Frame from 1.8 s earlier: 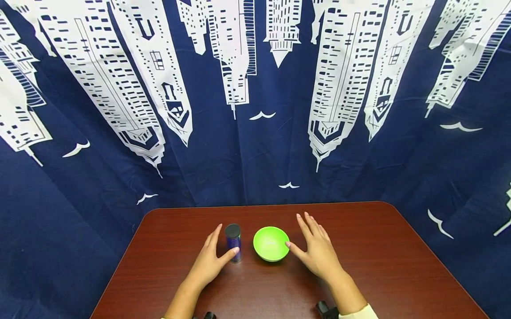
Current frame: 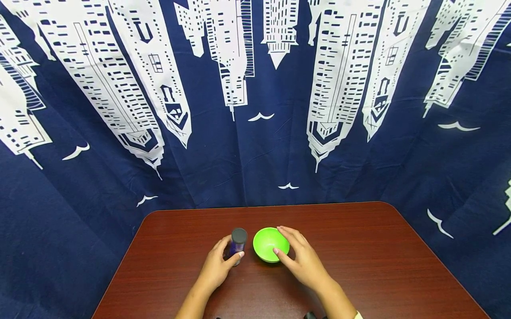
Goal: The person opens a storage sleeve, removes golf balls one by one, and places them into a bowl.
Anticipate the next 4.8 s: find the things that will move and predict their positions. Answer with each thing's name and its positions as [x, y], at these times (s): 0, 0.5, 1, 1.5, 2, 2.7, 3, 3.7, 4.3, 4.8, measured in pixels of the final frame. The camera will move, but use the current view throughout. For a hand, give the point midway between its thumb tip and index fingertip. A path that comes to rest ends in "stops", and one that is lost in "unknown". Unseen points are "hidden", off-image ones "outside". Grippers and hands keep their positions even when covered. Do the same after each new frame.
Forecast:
clear plastic sleeve: [237, 246] [240, 247] [243, 251] [248, 254] [249, 258] [251, 260] [250, 258] [249, 258] [248, 255] [244, 252]
black round cap: [240, 235] [248, 237] [252, 241] [259, 248] [263, 255] [266, 257] [264, 255] [264, 254] [269, 249] [286, 238]
blue golf ball: [238, 245] [242, 245] [246, 248] [252, 253] [255, 257] [257, 258] [255, 256] [255, 256] [254, 253] [251, 247]
blue golf ball: [236, 250] [236, 252] [239, 254] [243, 257] [245, 259] [247, 261] [245, 259] [245, 259] [244, 257] [240, 253]
blue golf ball: [233, 254] [231, 257] [233, 260] [237, 262] [238, 264] [239, 264] [237, 263] [237, 263] [236, 262] [233, 259]
left hand: [245, 243] [249, 246] [252, 249] [257, 254] [259, 257] [260, 260] [260, 258] [259, 258] [258, 255] [255, 250]
right hand: [280, 239] [275, 241] [268, 245] [264, 248] [265, 255] [268, 257] [266, 256] [268, 254] [272, 249] [287, 237]

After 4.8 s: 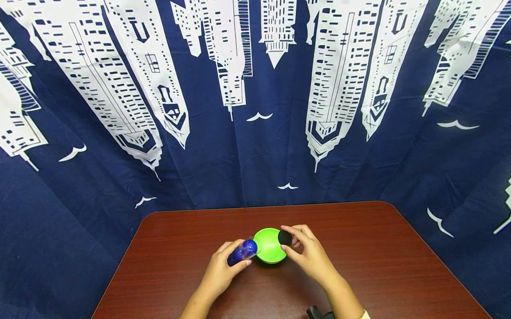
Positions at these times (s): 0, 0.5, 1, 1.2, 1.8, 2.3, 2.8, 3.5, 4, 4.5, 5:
black round cap: [285, 238] [295, 235] [300, 242] [300, 246] [300, 251] stops
blue golf ball: [232, 261] [230, 259] [229, 258] [229, 257] [229, 257] [228, 257] [229, 258] [229, 255] [230, 253] [231, 252] [231, 247]
right hand: [286, 238] [297, 234] [304, 240] [304, 245] [304, 251] [304, 249] [303, 237] [295, 232] [286, 237] [281, 241] [274, 247]

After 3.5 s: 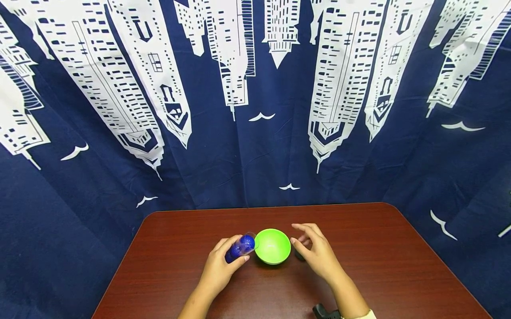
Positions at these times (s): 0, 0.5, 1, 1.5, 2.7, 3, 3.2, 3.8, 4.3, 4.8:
blue golf ball: [248, 243] [250, 244] [252, 244] [256, 247] [265, 254] [266, 254] [266, 253] [268, 251] [270, 245] [274, 239]
blue golf ball: [238, 250] [239, 249] [240, 248] [243, 249] [250, 251] [251, 252] [250, 252] [248, 252] [245, 253] [237, 246]
blue golf ball: [231, 256] [232, 254] [232, 253] [232, 248] [237, 247] [237, 246] [237, 247] [235, 249] [234, 252] [232, 254]
right hand: [297, 233] [288, 238] [282, 242] [276, 248] [272, 253] [273, 253] [273, 253] [275, 250] [277, 245] [279, 240]

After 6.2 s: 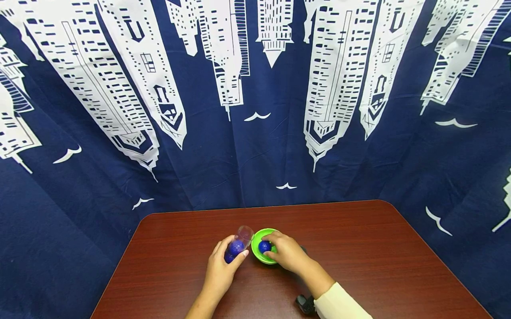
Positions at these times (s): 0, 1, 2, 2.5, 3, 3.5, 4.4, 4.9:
blue golf ball: [237, 248] [238, 249] [238, 249] [237, 248] [236, 246] [238, 246] [253, 247] [263, 250]
blue golf ball: [229, 257] [230, 258] [230, 258] [228, 256] [227, 251] [227, 243] [240, 247] [247, 247]
right hand: [269, 247] [267, 247] [271, 235] [272, 238] [271, 242] [270, 246] stops

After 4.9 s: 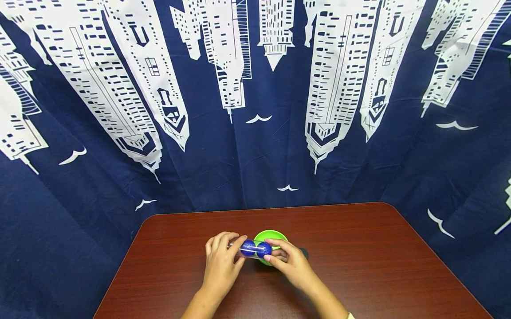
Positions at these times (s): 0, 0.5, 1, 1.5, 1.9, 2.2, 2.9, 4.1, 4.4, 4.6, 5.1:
blue golf ball: [264, 251] [264, 250] [266, 249] [270, 242] [273, 238] [275, 239] [276, 243] [276, 247] stops
blue golf ball: [248, 248] [247, 249] [238, 249] [233, 251] stops
right hand: [270, 249] [270, 249] [271, 247] [275, 241] [277, 238] [279, 240] [279, 244] stops

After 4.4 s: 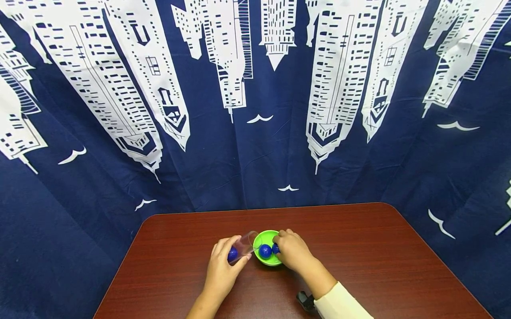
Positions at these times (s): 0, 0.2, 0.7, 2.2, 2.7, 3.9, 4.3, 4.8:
blue golf ball: [232, 254] [232, 254] [233, 255] [231, 254] [228, 246] [252, 247] [268, 251] [268, 251]

